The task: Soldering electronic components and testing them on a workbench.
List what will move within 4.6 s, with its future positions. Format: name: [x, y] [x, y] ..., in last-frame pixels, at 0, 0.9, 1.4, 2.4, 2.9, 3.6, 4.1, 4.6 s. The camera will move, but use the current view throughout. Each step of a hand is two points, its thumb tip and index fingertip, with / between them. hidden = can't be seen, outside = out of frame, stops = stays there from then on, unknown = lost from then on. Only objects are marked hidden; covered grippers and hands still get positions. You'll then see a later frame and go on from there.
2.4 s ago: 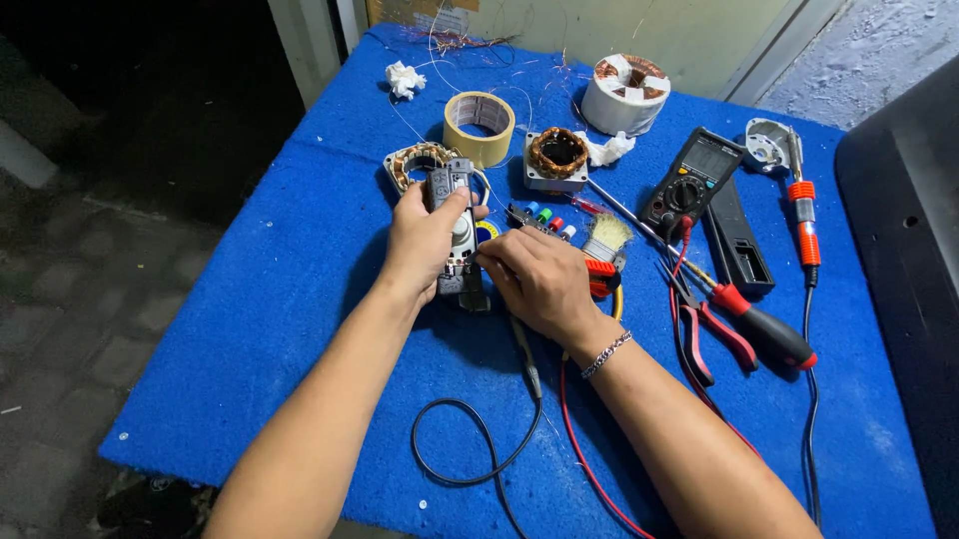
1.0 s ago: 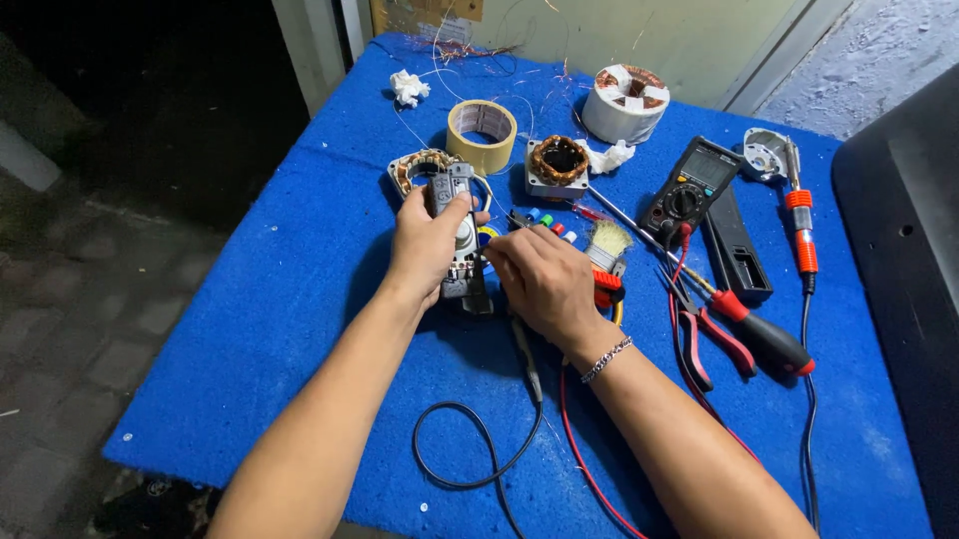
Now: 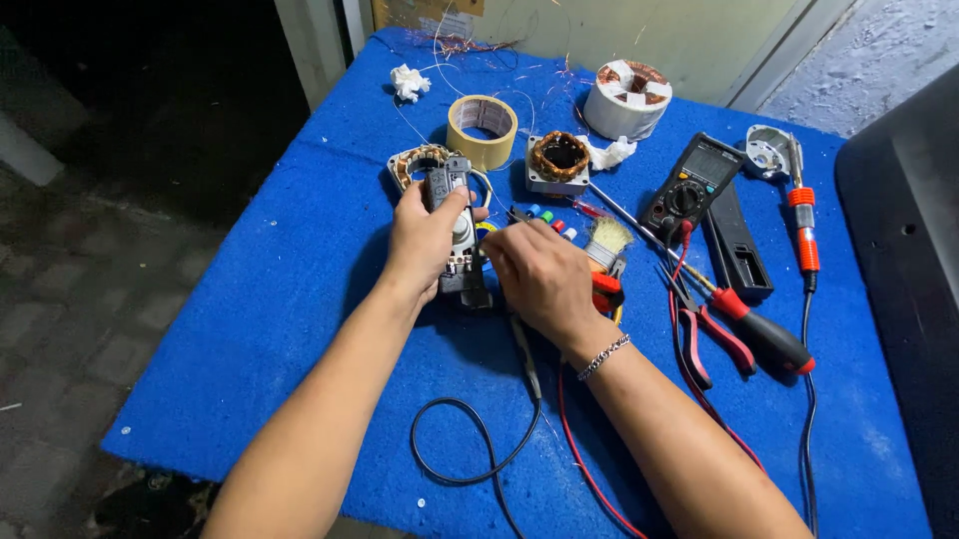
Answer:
right hand: [494, 239]/[494, 248] [476, 249]/[484, 253] [492, 238]/[500, 246] [483, 245]/[492, 253] [484, 248]/[492, 249] [480, 252]/[489, 249] stops

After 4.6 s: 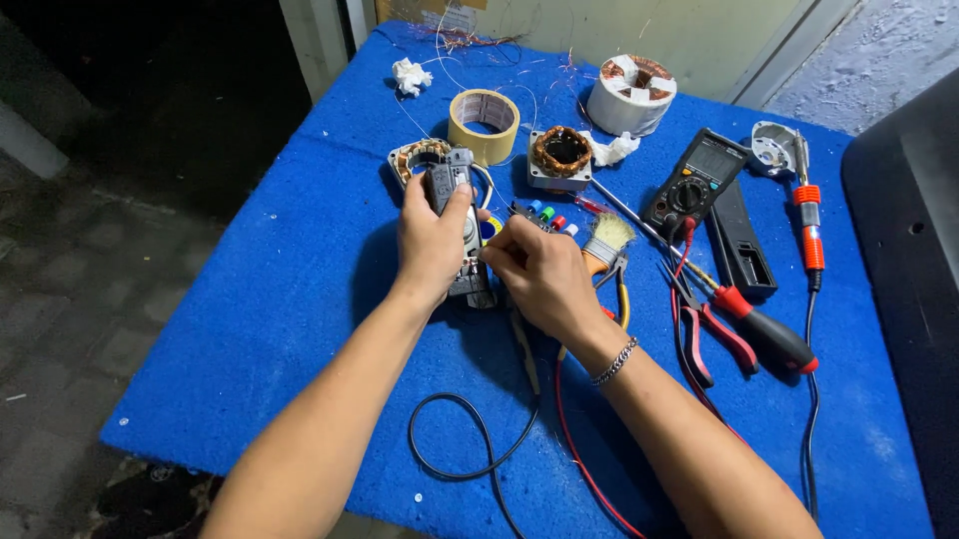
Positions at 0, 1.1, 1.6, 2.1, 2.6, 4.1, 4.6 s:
black switch module with round knob: [462, 228] [473, 219] [468, 206] [388, 215] [379, 232] stops
red utility knife: [560, 289] [545, 307] [564, 283] [578, 282] [580, 289] stops
gray test probe with black lead: [524, 350] [524, 350] [524, 350] [524, 350] [524, 350] [293, 160] [306, 151]
red test probe with red lead: [563, 344] [563, 344] [563, 344] [563, 344] [545, 332] [574, 191] outside
left hand: [460, 189]/[446, 179] [489, 184]/[464, 152] [472, 166]/[455, 138] [373, 158]/[358, 165] [364, 169]/[332, 171] [293, 133]/[329, 150] [319, 115]/[346, 133]
right hand: [485, 255]/[494, 250] [500, 255]/[501, 258] [514, 235]/[517, 232] [538, 242]/[549, 223] [516, 296]/[524, 261] [577, 189]/[582, 157] outside

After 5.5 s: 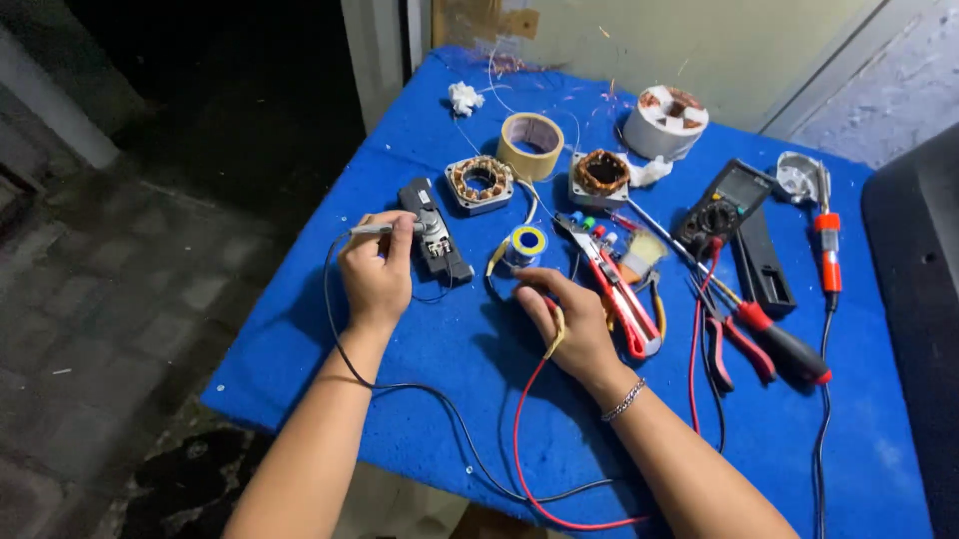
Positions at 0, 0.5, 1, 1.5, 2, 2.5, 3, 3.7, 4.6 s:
red test probe with red lead: [545, 299] [538, 304] [538, 304] [545, 295] [520, 285] [509, 269] [501, 277] stops
right hand: [516, 293]/[512, 274] [513, 300]/[510, 276] [512, 302]/[510, 273] [516, 293]/[508, 266] [496, 277]/[486, 257] [490, 262]/[477, 242] [481, 271]/[470, 253] stops

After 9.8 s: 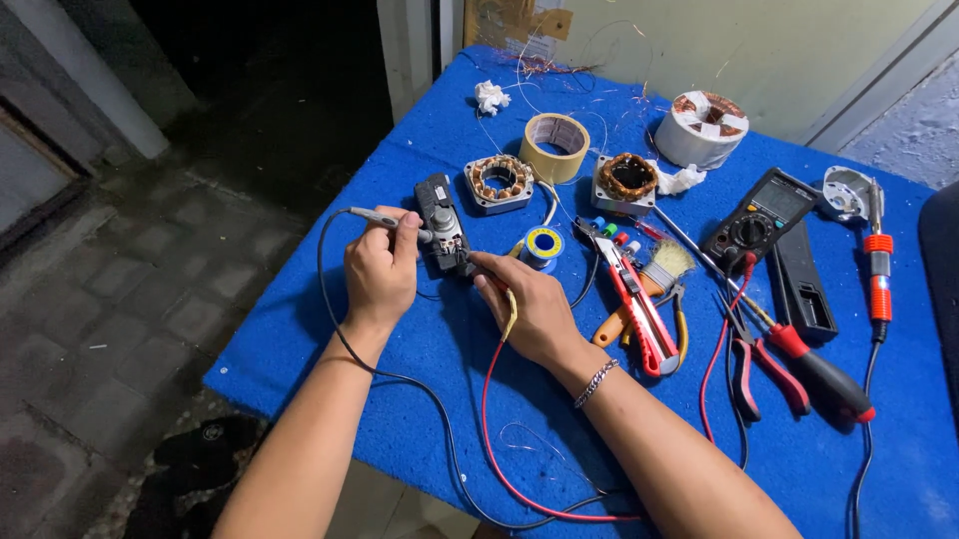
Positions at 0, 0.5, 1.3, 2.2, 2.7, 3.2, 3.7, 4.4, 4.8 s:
gray test probe with black lead: [393, 223] [397, 224] [397, 225] [397, 225] [395, 223] [396, 223] [397, 223] [486, 282] [522, 323]
red test probe with red lead: [496, 280] [495, 280] [495, 280] [492, 280] [495, 283] [493, 282] [494, 281] [536, 252] [553, 227]
left hand: [409, 212]/[417, 228] [416, 215]/[420, 230] [415, 216]/[422, 230] [416, 215]/[422, 229] [415, 215]/[420, 229] [414, 215]/[420, 230] [415, 216]/[422, 229] [481, 278]/[509, 252] [411, 251]/[463, 208]
right hand: [477, 277]/[468, 256] [477, 278]/[468, 257] [476, 277]/[467, 255] [475, 278]/[466, 256] [476, 278]/[469, 260] [475, 277]/[467, 257] [474, 278]/[467, 257] [520, 244]/[512, 213] [621, 261]/[640, 242]

